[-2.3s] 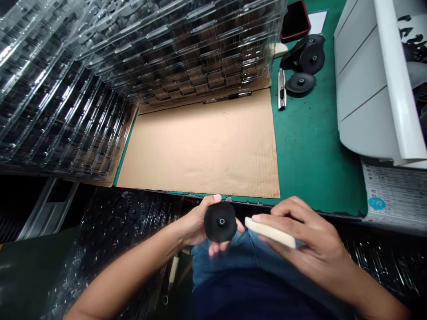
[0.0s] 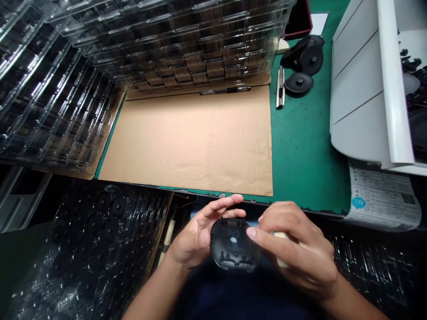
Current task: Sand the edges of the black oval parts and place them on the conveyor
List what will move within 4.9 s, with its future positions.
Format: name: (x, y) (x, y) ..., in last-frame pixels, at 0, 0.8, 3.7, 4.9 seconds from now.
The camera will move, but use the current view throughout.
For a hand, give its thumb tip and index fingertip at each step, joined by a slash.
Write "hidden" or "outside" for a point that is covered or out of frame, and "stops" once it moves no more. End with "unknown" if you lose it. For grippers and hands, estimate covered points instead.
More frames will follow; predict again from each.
cream sanding pad: (281, 246) (292, 253) (330, 273) (287, 236)
black oval plastic part: (234, 244) (244, 241) hidden hidden
black oval plastic part: hidden hidden (258, 239) (246, 252)
left hand: (210, 236)/(230, 202) (232, 217)/(252, 213) (230, 226)/(257, 218) (227, 256)/(262, 220)
right hand: (259, 234)/(249, 237) (263, 243)/(258, 240) (263, 273)/(285, 228) (271, 231)/(258, 217)

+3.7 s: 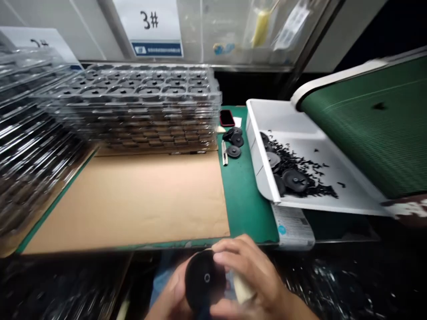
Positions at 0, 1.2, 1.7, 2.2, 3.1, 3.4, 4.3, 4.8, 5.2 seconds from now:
cream sanding pad: (242, 287) (225, 271) (214, 283) (211, 268) (203, 279) (211, 293) (218, 260) (214, 268) (209, 287)
black oval plastic part: (205, 280) (197, 298) (197, 291) (195, 268) (194, 268) (192, 270) (195, 276) (189, 272) (193, 269)
left hand: (183, 274)/(209, 263) (180, 305)/(211, 263) (184, 301)/(206, 259) (191, 294)/(191, 246) (189, 290)/(191, 246) (184, 288)/(191, 246) (160, 258)/(197, 250) (180, 303)/(187, 244) (183, 294)/(191, 243)
right hand: (210, 314)/(214, 260) (219, 272)/(204, 259) (214, 274)/(199, 268) (201, 277)/(197, 261) (193, 288)/(187, 273) (203, 299)/(192, 288) (211, 268)/(201, 262) (200, 278)/(195, 265) (200, 290)/(193, 276)

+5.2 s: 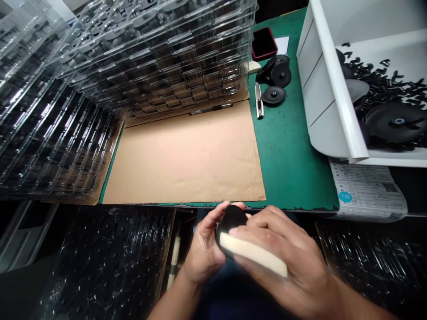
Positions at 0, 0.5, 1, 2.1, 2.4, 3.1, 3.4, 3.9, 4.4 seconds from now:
cream sanding pad: (254, 253) (281, 237) (253, 236) (230, 250) (242, 262) (272, 233) (272, 242) (248, 274) (273, 244)
black oval plastic part: (232, 229) (227, 236) (234, 242) (222, 237) (220, 238) (220, 237) (226, 225) (222, 227) (226, 245)
left hand: (222, 252)/(227, 203) (207, 234)/(236, 209) (217, 244)/(238, 213) (218, 208)/(225, 256) (216, 208)/(233, 247) (210, 208)/(242, 240) (218, 236)/(225, 200) (206, 236)/(219, 203) (202, 239)/(233, 216)
right hand: (241, 252)/(232, 239) (274, 232)/(260, 218) (256, 229)/(234, 222) (222, 254)/(216, 244) (235, 261)/(222, 253) (259, 229)/(249, 224) (250, 241)/(239, 206) (235, 273)/(210, 241) (260, 232)/(237, 213)

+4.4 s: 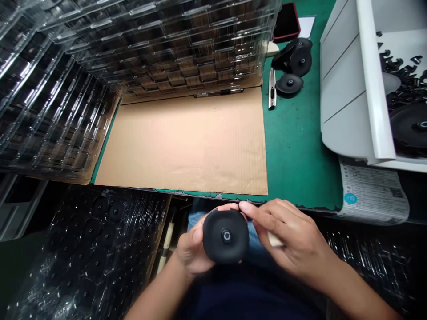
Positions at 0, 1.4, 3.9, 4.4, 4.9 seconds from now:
cream sanding pad: (276, 239) (289, 259) hidden hidden (307, 232)
black oval plastic part: (226, 236) (241, 239) hidden hidden hidden
left hand: (202, 229)/(234, 207) (226, 217)/(248, 215) unknown
right hand: (260, 226)/(240, 205) (256, 244)/(251, 244) unknown

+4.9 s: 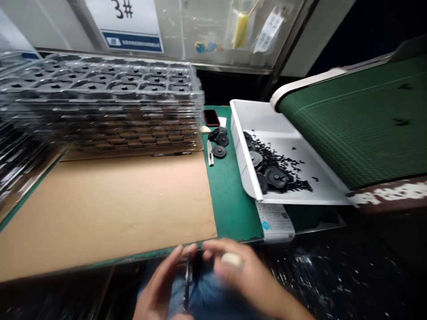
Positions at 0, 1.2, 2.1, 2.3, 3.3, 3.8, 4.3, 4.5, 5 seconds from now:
cream sanding pad: (232, 261) (192, 287) (195, 276) (198, 295) (198, 301) (211, 279) (208, 262) (213, 256) (200, 296)
black oval plastic part: (187, 283) (182, 295) (183, 269) (177, 267) (179, 273) (182, 291) (184, 278) (180, 274) (186, 270)
left hand: (189, 309)/(182, 247) (165, 317)/(189, 256) (176, 308)/(180, 248) (173, 302)/(174, 247) (170, 301)/(177, 252) (172, 270)/(204, 275) outside/(185, 243) (169, 311)/(178, 245) (177, 299)/(182, 245)
right hand: (219, 272)/(204, 248) (198, 277)/(176, 272) (187, 285)/(181, 268) (186, 298)/(176, 285) (192, 303)/(178, 291) (202, 296)/(192, 293) (207, 265)/(194, 255) (203, 267)/(195, 256) (191, 304)/(182, 286)

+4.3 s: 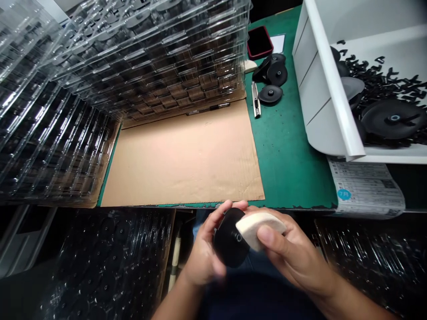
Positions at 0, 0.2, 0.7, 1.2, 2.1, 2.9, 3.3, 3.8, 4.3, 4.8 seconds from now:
cream sanding pad: (260, 227) (267, 222) (253, 260) (278, 238) (255, 235) (234, 263) (239, 265) (278, 230) (246, 263) (269, 250)
black oval plastic part: (232, 237) (227, 233) (233, 229) (230, 238) (237, 244) (226, 242) (222, 241) (220, 241) (227, 222) (223, 244)
left hand: (216, 276)/(230, 203) (218, 265)/(222, 204) (226, 254)/(226, 204) (210, 233)/(239, 213) (221, 247)/(241, 217) unknown
right hand: (259, 230)/(241, 216) (254, 231)/(243, 218) (243, 264)/(231, 245) (274, 235)/(259, 219) (252, 231)/(235, 221) (231, 263)/(222, 250) (238, 261)/(224, 256) (261, 225)/(253, 223) (228, 277)/(227, 206) (263, 258)/(231, 254)

